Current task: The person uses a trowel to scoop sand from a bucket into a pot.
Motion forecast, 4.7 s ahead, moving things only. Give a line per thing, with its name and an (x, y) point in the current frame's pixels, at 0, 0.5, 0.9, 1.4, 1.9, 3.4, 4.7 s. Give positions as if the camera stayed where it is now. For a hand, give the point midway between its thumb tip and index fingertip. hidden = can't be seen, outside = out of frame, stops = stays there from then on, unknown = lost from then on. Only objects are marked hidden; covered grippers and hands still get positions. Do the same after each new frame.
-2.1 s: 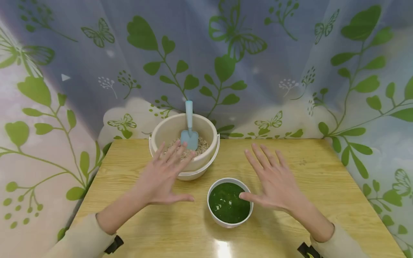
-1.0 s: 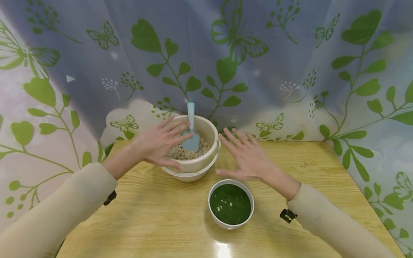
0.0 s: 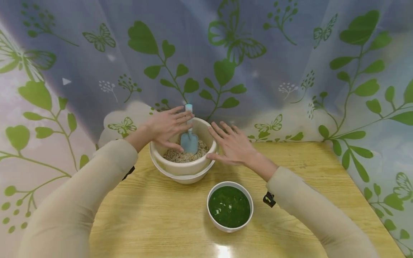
light blue plastic trowel: (189, 138) (190, 139) (186, 138) (185, 139) (183, 140) (175, 141) (176, 143)
left hand: (189, 137) (188, 139) (182, 137) (179, 137) (179, 136) (173, 129) (173, 132)

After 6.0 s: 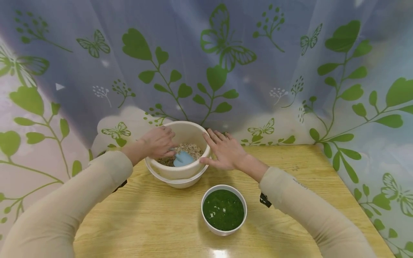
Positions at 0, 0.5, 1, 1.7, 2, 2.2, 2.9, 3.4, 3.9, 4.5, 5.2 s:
light blue plastic trowel: (181, 157) (182, 156) (177, 152) (174, 149) (174, 149) (174, 149) (172, 147) (178, 151) (187, 160) (195, 173) (202, 185)
left hand: (177, 149) (178, 147) (171, 143) (164, 142) (164, 142) (164, 142) (161, 141) (167, 143) (176, 151) (182, 164) (189, 174)

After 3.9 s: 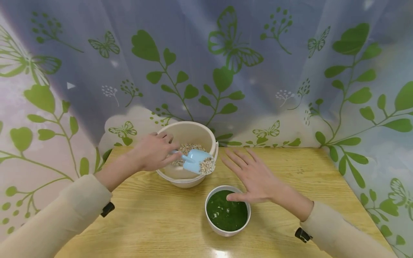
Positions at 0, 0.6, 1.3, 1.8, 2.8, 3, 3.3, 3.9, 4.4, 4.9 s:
light blue plastic trowel: (192, 160) (200, 173) (207, 185) (214, 193) (219, 194) (220, 195) (220, 196) (220, 193) (213, 191) (210, 191)
left hand: (181, 151) (187, 164) (194, 174) (198, 180) (206, 182) (207, 182) (208, 183) (208, 179) (202, 176) (199, 175)
right hand: (223, 174) (232, 188) (234, 198) (236, 199) stops

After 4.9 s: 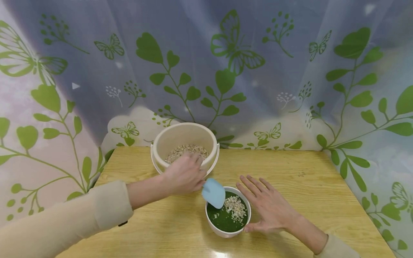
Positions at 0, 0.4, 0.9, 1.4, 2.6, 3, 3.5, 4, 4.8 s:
light blue plastic trowel: (211, 191) (208, 191) (208, 184) (199, 169) (188, 148) (185, 145) (181, 145) (177, 142) (173, 142)
left hand: (201, 176) (200, 174) (195, 170) (186, 158) (174, 138) (173, 135) (170, 135) stops

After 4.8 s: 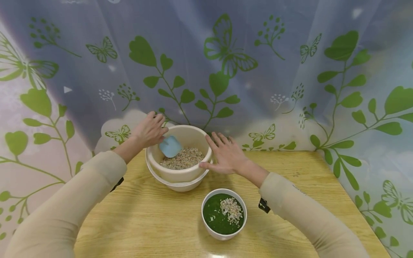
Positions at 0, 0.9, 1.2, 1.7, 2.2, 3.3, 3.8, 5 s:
light blue plastic trowel: (168, 144) (167, 147) (170, 149) (172, 155) (172, 156) (176, 160) (177, 161) (180, 160)
left hand: (164, 135) (164, 137) (168, 138) (169, 144) (170, 146) (174, 151) stops

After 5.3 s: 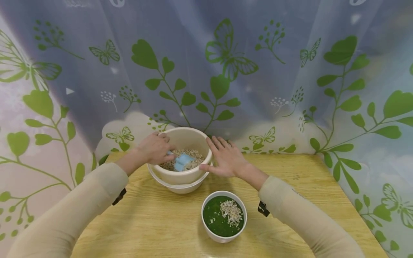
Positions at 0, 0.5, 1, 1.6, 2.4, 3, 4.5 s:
light blue plastic trowel: (180, 159) (177, 157) (175, 157) (176, 157) (174, 155) (174, 154) (189, 169)
left hand: (177, 152) (174, 149) (171, 149) (170, 149) (168, 147) (166, 147) (179, 160)

